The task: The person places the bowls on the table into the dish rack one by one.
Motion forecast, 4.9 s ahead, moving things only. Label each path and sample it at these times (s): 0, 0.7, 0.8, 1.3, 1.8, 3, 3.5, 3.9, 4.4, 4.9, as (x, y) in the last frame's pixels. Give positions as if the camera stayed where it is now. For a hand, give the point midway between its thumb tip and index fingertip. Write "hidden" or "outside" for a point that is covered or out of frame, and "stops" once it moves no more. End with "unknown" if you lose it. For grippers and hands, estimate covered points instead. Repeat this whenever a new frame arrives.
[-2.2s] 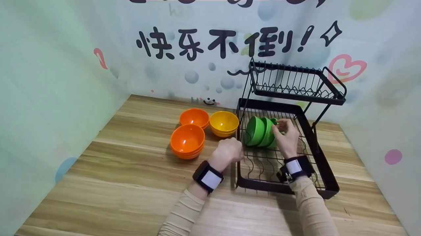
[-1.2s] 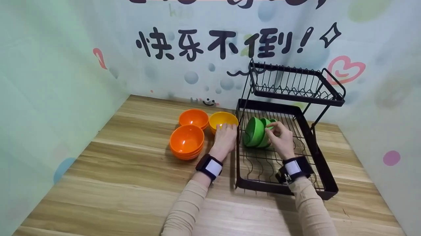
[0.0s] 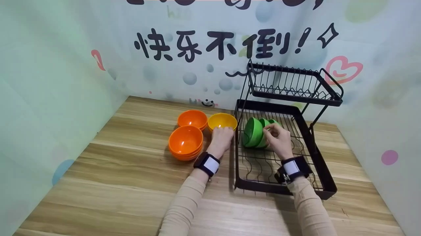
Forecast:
yellow plastic bowl: (222, 122) (223, 121) (224, 120) (227, 119) (234, 119) (258, 122) (261, 124) (265, 122) (272, 118) (290, 118)
left hand: (228, 129) (229, 127) (229, 126) (232, 128) (238, 130) (258, 134) (261, 136) (256, 132) (245, 133) (240, 143)
right hand: (263, 125) (262, 125) (262, 125) (262, 126) (262, 125) (271, 115) (273, 114) (277, 114) (286, 113) (302, 114)

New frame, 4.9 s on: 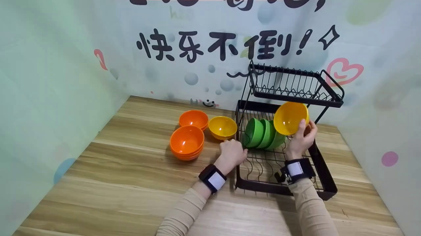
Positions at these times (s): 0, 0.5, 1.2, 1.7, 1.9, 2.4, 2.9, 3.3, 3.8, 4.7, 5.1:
yellow plastic bowl: (291, 119) (299, 120) (294, 127) (290, 130) (288, 132) stops
left hand: (241, 143) (240, 147) (239, 148) (239, 149) (239, 149) (239, 149) (239, 149) (239, 149) (240, 149) (238, 132) (231, 126)
right hand: (303, 115) (307, 116) (297, 121) (292, 124) (291, 125) stops

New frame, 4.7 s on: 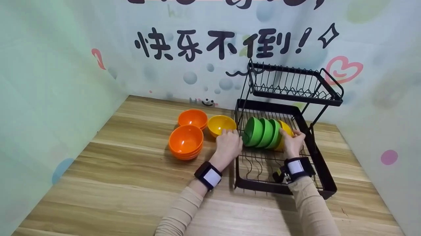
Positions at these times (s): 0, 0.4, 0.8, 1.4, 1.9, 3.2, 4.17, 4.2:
yellow plastic bowl: (221, 126) (221, 126) (221, 125) (221, 126) (222, 129) (233, 122) (253, 119) (253, 119)
left hand: (237, 131) (230, 125) (227, 129) (222, 134) (224, 135) (235, 130) (250, 131) (251, 131)
right hand: (287, 125) (287, 124) (287, 124) (286, 125) (288, 122) (278, 115) (267, 114) (267, 114)

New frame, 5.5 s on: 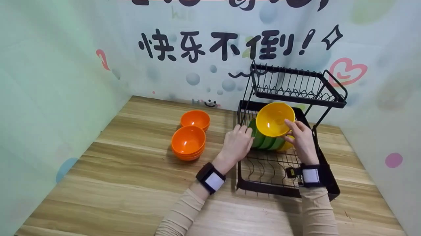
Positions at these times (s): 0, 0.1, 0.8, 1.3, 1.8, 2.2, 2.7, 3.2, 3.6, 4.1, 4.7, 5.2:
yellow plastic bowl: (275, 119) (277, 119) (297, 122) (310, 124) (315, 126) (312, 127) (308, 131) (305, 134) (301, 136) stops
left hand: (251, 130) (248, 132) (241, 146) stops
right hand: (284, 115) (286, 114) (307, 114) (318, 115) (320, 118) (317, 119) (312, 122) (306, 126) (303, 128) stops

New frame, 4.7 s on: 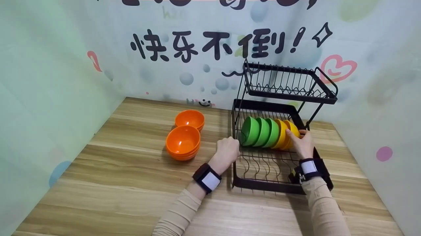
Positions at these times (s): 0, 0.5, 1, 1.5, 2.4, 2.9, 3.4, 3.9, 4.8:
orange plastic bowl: (183, 141) (183, 141) (183, 141) (183, 141) (182, 141) (183, 136) (195, 128) (217, 124) (251, 125)
left hand: (235, 146) (235, 145) (235, 144) (207, 124) (200, 130) (202, 127) (212, 126) (230, 129) (255, 140)
right hand: (293, 125) (294, 125) (298, 123) (299, 122) (299, 122) (294, 118) (285, 115) (268, 118) (260, 119)

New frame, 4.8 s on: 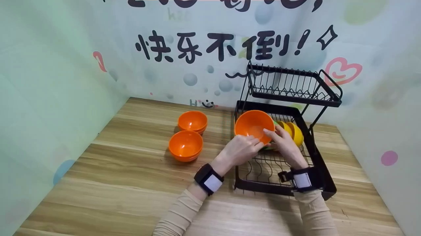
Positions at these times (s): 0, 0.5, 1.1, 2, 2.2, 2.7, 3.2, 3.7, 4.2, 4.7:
orange plastic bowl: (254, 127) (257, 128) (262, 135) (259, 156) (258, 158) (256, 160) stops
left hand: (258, 142) (260, 142) (243, 139) (237, 143) (237, 143) (237, 143) (237, 143) (237, 143) (236, 144) (212, 133)
right hand: (263, 121) (264, 121) (269, 122) (260, 139) (258, 143) (257, 145) (260, 144) (258, 141) (263, 133) (266, 132)

